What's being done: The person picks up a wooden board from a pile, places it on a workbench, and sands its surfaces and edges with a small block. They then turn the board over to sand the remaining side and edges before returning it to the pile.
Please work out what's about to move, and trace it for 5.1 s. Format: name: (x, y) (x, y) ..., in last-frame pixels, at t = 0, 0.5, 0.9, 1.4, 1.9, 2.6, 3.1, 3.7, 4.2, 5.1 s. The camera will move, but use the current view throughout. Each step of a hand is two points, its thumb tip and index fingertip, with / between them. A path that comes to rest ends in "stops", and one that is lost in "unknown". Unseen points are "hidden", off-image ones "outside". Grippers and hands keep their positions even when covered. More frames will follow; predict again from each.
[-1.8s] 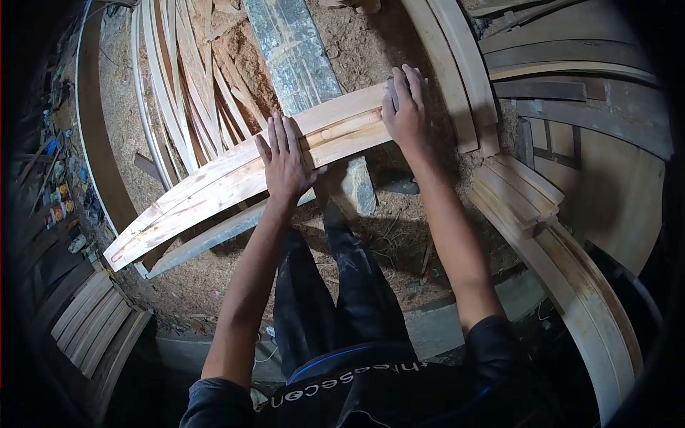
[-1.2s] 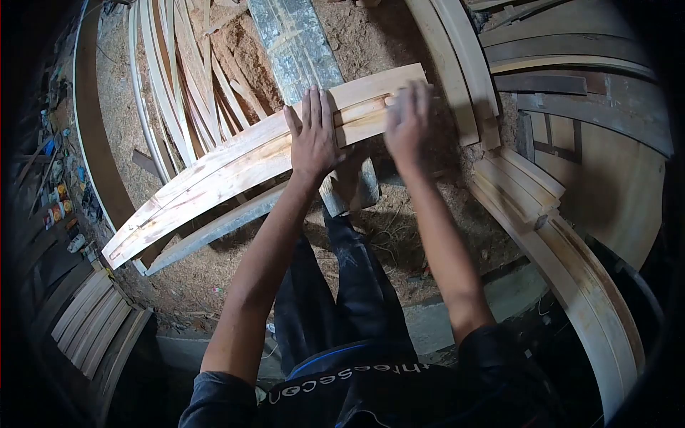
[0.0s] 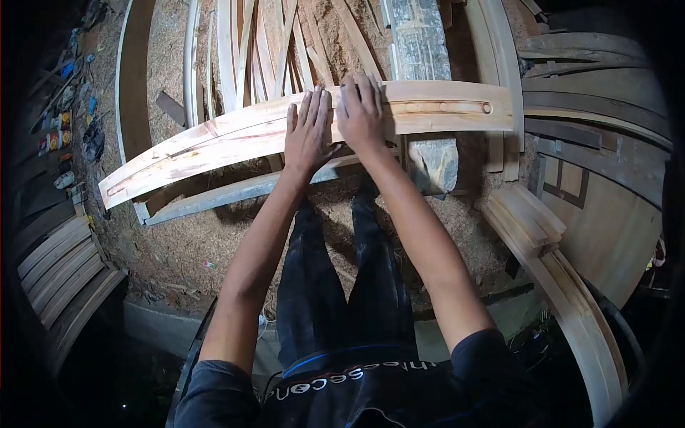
long curved grooved wooden board: (286, 125) (250, 137) (242, 133) (249, 131) (247, 132) (249, 134) (227, 140) (198, 150) (195, 152) (208, 147)
small dark sanding block: (356, 100) (286, 107) (316, 100) (329, 122) (322, 130) (239, 126) (208, 133) (176, 146) (161, 153) (189, 137)
right hand: (343, 97)/(349, 74) (273, 106)/(275, 85) (304, 94)/(312, 75) (319, 117)/(326, 101) (315, 125)/(323, 107) (231, 126)/(233, 107) (200, 137)/(199, 118) (171, 149)/(167, 135) (157, 159)/(153, 144) (181, 139)/(182, 122)

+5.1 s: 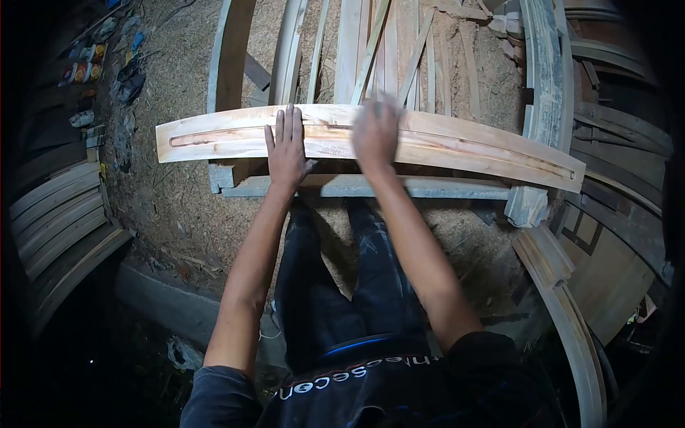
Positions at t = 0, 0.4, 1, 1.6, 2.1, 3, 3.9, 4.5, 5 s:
long curved grooved wooden board: (381, 134) (370, 132) (329, 131) (303, 132) (297, 132) (334, 131) (274, 131) (224, 135) (217, 133)
small dark sanding block: (374, 116) (389, 114) (332, 120) (263, 118) (240, 123) (298, 140) (201, 129) (170, 141) (169, 140)
left hand: (313, 160)/(295, 109) (286, 158)/(264, 109) (264, 159)/(245, 112) (224, 158)/(199, 119) (222, 160)/(200, 121) (223, 158)/(200, 119) (197, 163)/(179, 125) (177, 159)/(156, 127) (178, 158)/(155, 128)
right hand: (360, 113)/(369, 95) (376, 111)/(383, 95) (323, 117)/(332, 98) (255, 114)/(260, 97) (232, 117)/(235, 99) (286, 144)/(292, 125) (193, 135)/(194, 117) (170, 151)/(164, 138) (169, 151)/(163, 139)

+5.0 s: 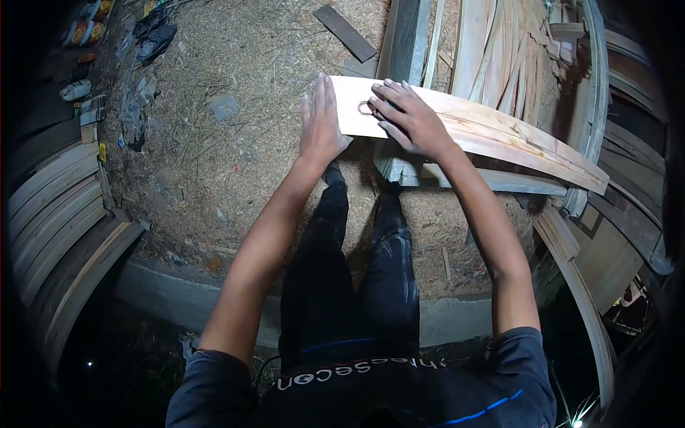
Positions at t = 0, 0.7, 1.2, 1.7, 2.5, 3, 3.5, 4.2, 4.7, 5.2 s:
long curved grooved wooden board: (492, 131) (496, 134) (503, 137) (505, 138) (519, 143) (520, 144) (529, 125) (530, 131) (531, 125) (529, 123)
small dark sanding block: (387, 106) (406, 115) (441, 124) (461, 115) (489, 105) (494, 107) (508, 114) (512, 124) (511, 113) (463, 93)
left hand: (350, 129)/(326, 78) (343, 136)/(331, 107) (354, 122)/(329, 89) (384, 119)/(369, 85) (440, 120)/(418, 88) (447, 124)/(411, 91) (442, 101)/(440, 61) (449, 106)/(436, 74) (449, 107)/(435, 78) (410, 105)/(418, 56)
right hand: (383, 121)/(372, 100) (389, 118)/(399, 95) (427, 122)/(443, 106) (449, 108)/(463, 95) (481, 118)/(483, 89) (489, 133)/(490, 93) (497, 123)/(515, 94) (497, 126)/(522, 102) (494, 121)/(519, 89) (453, 99)/(469, 69)

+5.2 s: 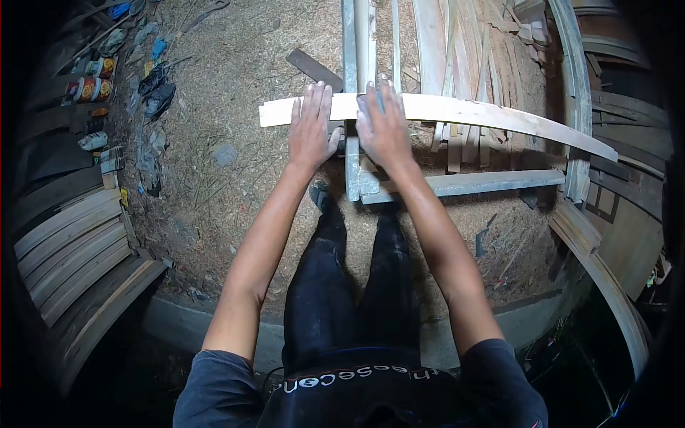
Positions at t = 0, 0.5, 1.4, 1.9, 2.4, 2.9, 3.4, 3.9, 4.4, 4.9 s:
long curved grooved wooden board: (462, 111) (450, 111) (428, 108) (424, 108) (445, 109) (474, 114) (494, 118) (495, 116) (498, 117) (522, 121)
small dark sanding block: (375, 105) (305, 108) (271, 112) (265, 118) (338, 107) (393, 111) (457, 116) (476, 118) (492, 117) (534, 128)
left hand: (339, 130)/(328, 87) (300, 130)/(286, 94) (280, 134)/(241, 105) (278, 133)/(229, 106) (320, 140)/(299, 102) (364, 136)/(349, 96) (429, 134)/(426, 96) (446, 136)/(447, 97) (463, 136)/(471, 98) (501, 136)/(507, 107)
right hand: (366, 114)/(374, 81) (297, 119)/(304, 89) (261, 118)/(265, 94) (256, 126)/(255, 104) (325, 113)/(333, 90) (383, 119)/(392, 91) (446, 121)/(453, 100) (468, 122)/(472, 102) (482, 123)/(488, 104) (527, 130)/(531, 116)

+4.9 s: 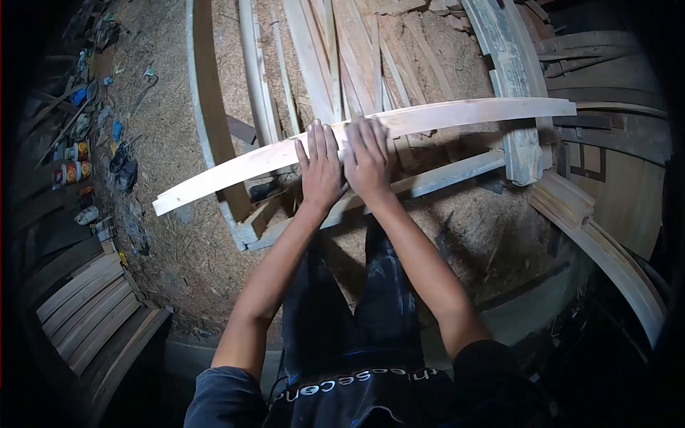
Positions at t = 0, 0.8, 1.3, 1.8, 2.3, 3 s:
long curved grooved wooden board: (359, 131) (414, 118) (409, 121) (422, 118) (459, 113) (493, 109)
small dark sanding block: (361, 137) (495, 112) (488, 111) (498, 113) (526, 110) (556, 112)
left hand: (337, 159)/(324, 127) (406, 145)/(400, 107) (427, 143)/(422, 103) (438, 139)/(434, 103) (475, 133)/(477, 100) (511, 127)/(510, 98)
right hand: (350, 144)/(351, 124) (485, 109)/(487, 94) (481, 107)/(484, 92) (491, 112)/(494, 94) (518, 111)/(522, 95) (550, 109)/(554, 96)

